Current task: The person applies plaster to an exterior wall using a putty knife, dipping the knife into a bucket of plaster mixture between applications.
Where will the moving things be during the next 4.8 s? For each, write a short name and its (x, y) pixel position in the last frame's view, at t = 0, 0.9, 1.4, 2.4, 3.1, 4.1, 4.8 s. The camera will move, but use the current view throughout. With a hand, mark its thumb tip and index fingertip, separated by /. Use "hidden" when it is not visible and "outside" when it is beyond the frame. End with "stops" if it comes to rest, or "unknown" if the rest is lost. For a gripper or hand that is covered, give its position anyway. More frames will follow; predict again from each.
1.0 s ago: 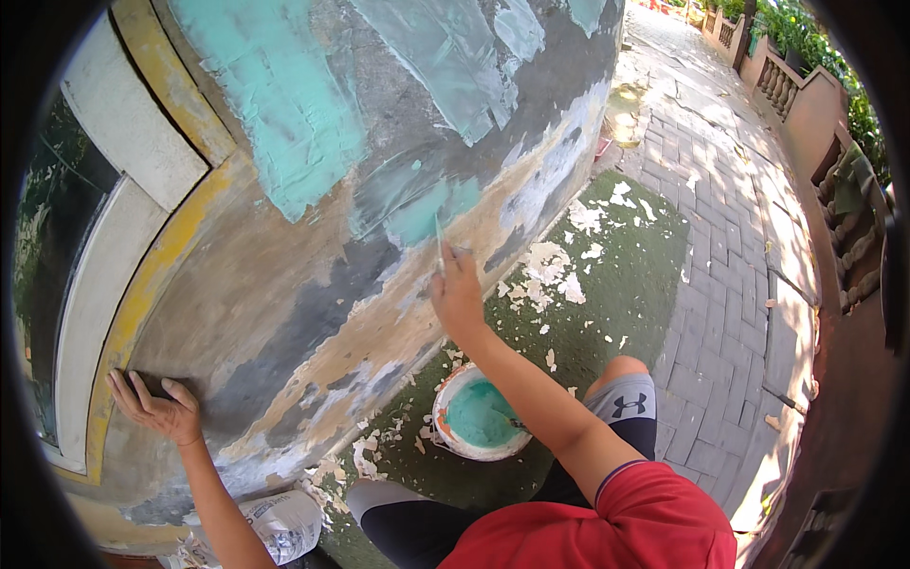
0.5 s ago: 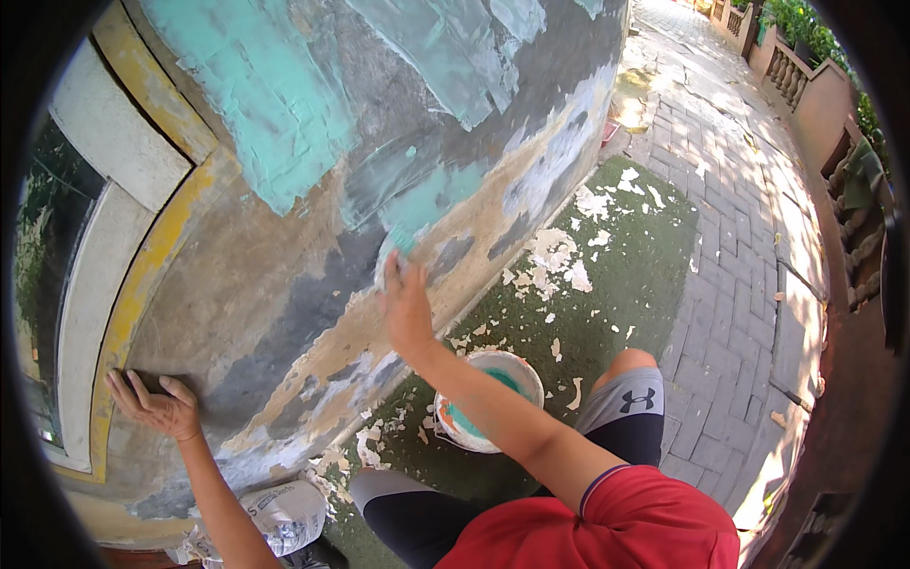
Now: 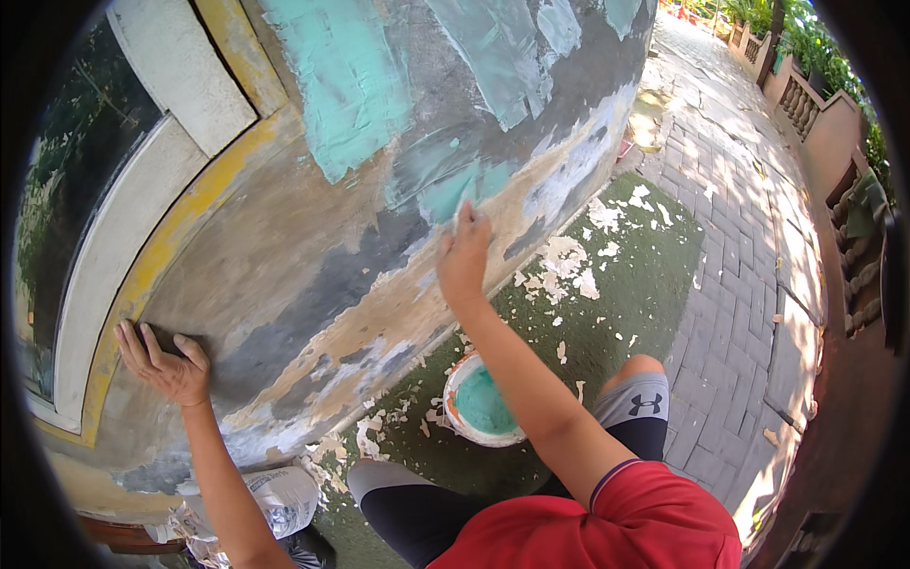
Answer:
plaster-coated putty knife: (462, 208) (365, 260) (384, 233) (530, 225) (502, 243) (467, 224) (485, 275)
right hand: (448, 234)/(467, 206) (369, 299)/(374, 250) (385, 272)/(396, 224) (528, 241)/(529, 233) (498, 244)/(509, 221) (464, 250)/(473, 224) (481, 286)/(485, 262)

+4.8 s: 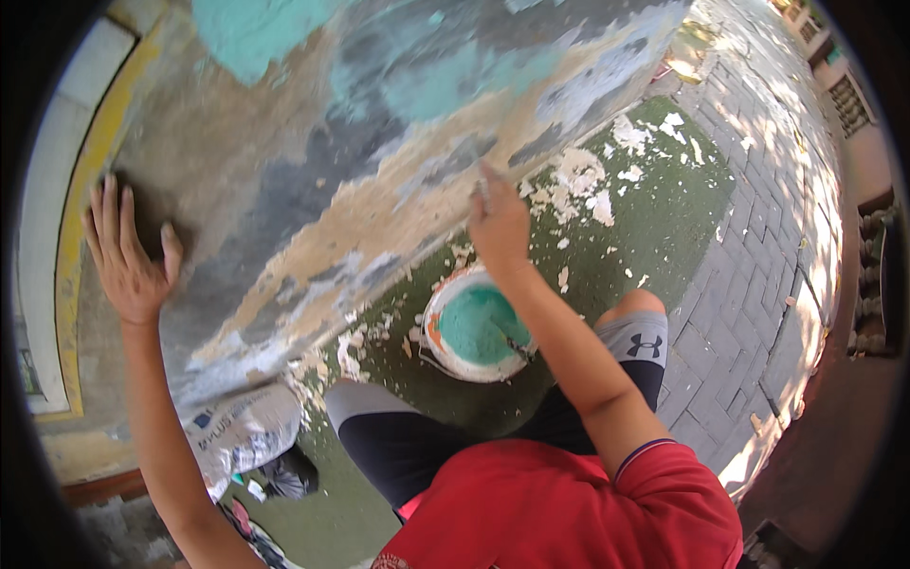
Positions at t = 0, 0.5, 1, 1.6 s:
plaster-coated putty knife: (481, 185) (467, 314) (471, 313) (498, 309)
right hand: (474, 199)/(482, 169) (477, 321)/(477, 319) (477, 320)/(478, 315) (503, 307)/(501, 297)

